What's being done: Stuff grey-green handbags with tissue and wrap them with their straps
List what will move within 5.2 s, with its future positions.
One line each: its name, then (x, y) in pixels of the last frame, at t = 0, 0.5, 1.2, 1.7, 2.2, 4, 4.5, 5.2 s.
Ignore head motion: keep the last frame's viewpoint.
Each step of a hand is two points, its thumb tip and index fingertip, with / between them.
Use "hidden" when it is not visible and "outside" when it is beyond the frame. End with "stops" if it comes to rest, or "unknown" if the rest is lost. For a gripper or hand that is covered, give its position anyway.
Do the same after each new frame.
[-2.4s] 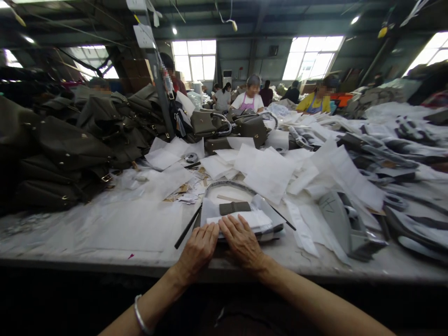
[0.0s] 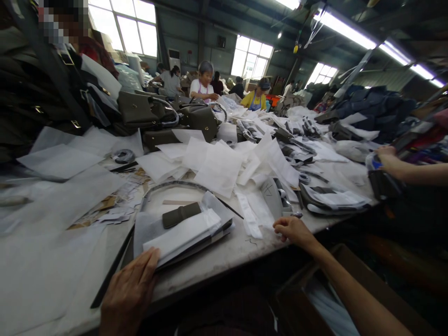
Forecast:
grey-green handbag wrapped in tissue: (182, 230) (181, 229) (182, 230) (179, 234) (174, 238) (161, 219) (173, 224) (188, 229)
translucent white wrapping strip: hidden hidden hidden outside (157, 231) (116, 271) (137, 270) (162, 283)
left hand: (153, 267)/(159, 248) (153, 267)/(160, 249) (152, 267)/(159, 251) (149, 274)/(158, 254) (146, 273)/(150, 255) (107, 286)/(100, 265) (125, 275)/(126, 254) (149, 264)/(161, 240)
right hand: (277, 227)/(274, 229) (277, 241)/(269, 237) (274, 233)/(272, 236) outside (149, 209)/(152, 207) unknown

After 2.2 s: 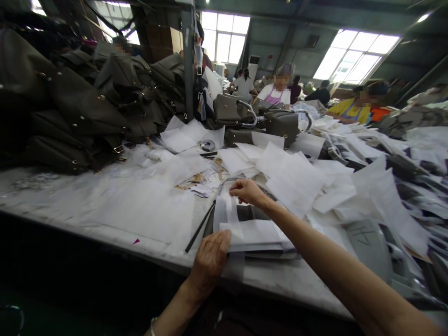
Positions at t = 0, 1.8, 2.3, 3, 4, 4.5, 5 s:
grey-green handbag wrapped in tissue: (251, 231) (245, 209) (252, 218) (262, 229) (266, 234) stops
translucent white wrapping strip: (232, 217) (207, 232) (219, 240) (233, 264) (236, 275) (235, 281) (235, 284)
left hand: (224, 247)/(231, 235) (199, 239)/(201, 222) (209, 239)/(215, 223) (223, 241)/(237, 226) (234, 247)/(245, 238) (231, 249)/(244, 239) (239, 249)/(246, 246)

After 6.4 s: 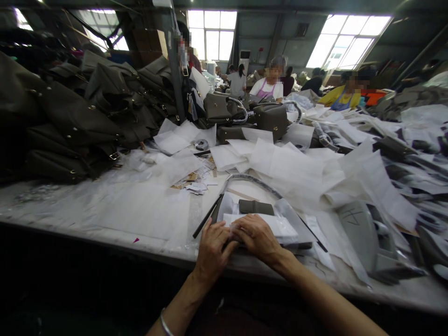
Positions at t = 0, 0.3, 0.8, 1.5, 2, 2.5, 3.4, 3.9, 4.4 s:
translucent white wrapping strip: (231, 229) (234, 219) (231, 220) (233, 219) (237, 220) (240, 215) (255, 218) (245, 217) (234, 226)
left hand: (234, 241)/(234, 237) (233, 230)/(234, 233) (234, 228)/(227, 221) (234, 226)/(229, 219) (238, 244)/(242, 234) (237, 240)/(242, 230) stops
right hand: (234, 228)/(235, 233) (240, 224)/(239, 225) (233, 224)/(235, 227) (239, 224)/(238, 226) (238, 222)/(238, 224) (267, 208)/(268, 212) (429, 253)/(422, 257) (389, 285)/(399, 302) (242, 228)/(243, 228)

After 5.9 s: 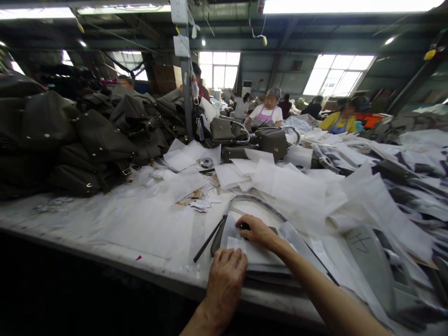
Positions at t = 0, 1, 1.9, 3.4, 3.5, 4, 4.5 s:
grey-green handbag wrapped in tissue: (258, 252) (261, 259) stops
translucent white wrapping strip: (238, 243) (242, 265) stops
paper hang tag with string: hidden (202, 199) (224, 235) (231, 239) (228, 242) (257, 231) (247, 229)
left hand: (243, 266)/(248, 256) (210, 201)/(208, 200) (227, 227)/(225, 233) (229, 226)/(226, 226) (223, 219)/(222, 220) (222, 216)/(225, 212) (221, 216)/(222, 218)
right hand: (241, 234)/(236, 229) (223, 237)/(223, 221) (223, 227)/(222, 209) (244, 217)/(242, 224) (249, 207)/(247, 215) (230, 220)/(233, 220) (225, 222)/(226, 224)

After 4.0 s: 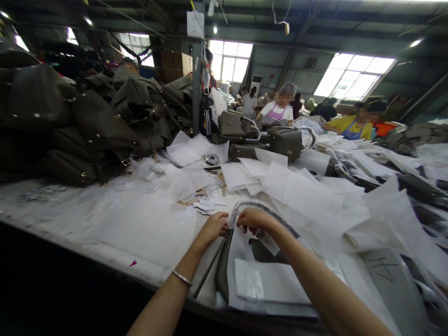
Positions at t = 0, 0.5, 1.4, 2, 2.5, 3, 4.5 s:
grey-green handbag wrapped in tissue: (273, 278) (273, 278) (273, 278) (273, 278) (273, 278) (273, 278) (263, 265)
paper hang tag with string: (267, 243) (257, 240) (231, 218) (225, 224) (225, 219) (225, 228) (217, 237)
left hand: (228, 220)/(231, 216) (227, 220)/(228, 223) (226, 214)/(223, 217) (224, 214)/(222, 218) (226, 220)/(222, 209) (228, 219)/(219, 226) (213, 184)/(216, 176)
right hand: (237, 226)/(240, 227) (233, 229)/(233, 231) (232, 218)/(233, 220) (222, 220)/(231, 224) (227, 219)/(229, 220) (224, 217)/(225, 223) (226, 219)/(224, 223)

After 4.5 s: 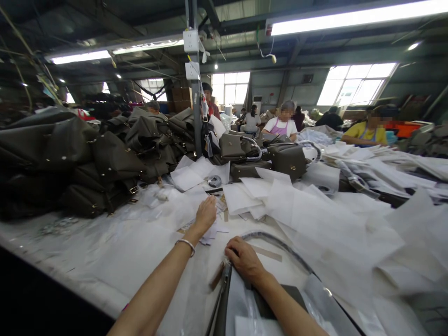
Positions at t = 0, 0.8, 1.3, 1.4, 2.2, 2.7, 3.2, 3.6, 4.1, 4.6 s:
grey-green handbag wrapped in tissue: (273, 313) (267, 273) (278, 291) (276, 300) (281, 332) stops
coiled strap in plastic wrap: (215, 181) (212, 181) (219, 176) (220, 175) (249, 249) (249, 252) (247, 251) (246, 251) (247, 248) (245, 246)
brown paper strip: (266, 253) (266, 253) (266, 253) (266, 253) hidden hidden (273, 264) (295, 275) (259, 255) (245, 250)
left hand: (214, 209)/(218, 200) (222, 184)/(215, 185) unknown
right hand: (228, 250)/(225, 254) (227, 254)/(225, 257) (228, 252)/(225, 254) (227, 251)/(225, 253) (260, 244)/(257, 236) (266, 245)/(263, 247) (268, 257)/(265, 254) (284, 260)/(281, 257) (255, 255)/(257, 256) (259, 266)/(246, 259)

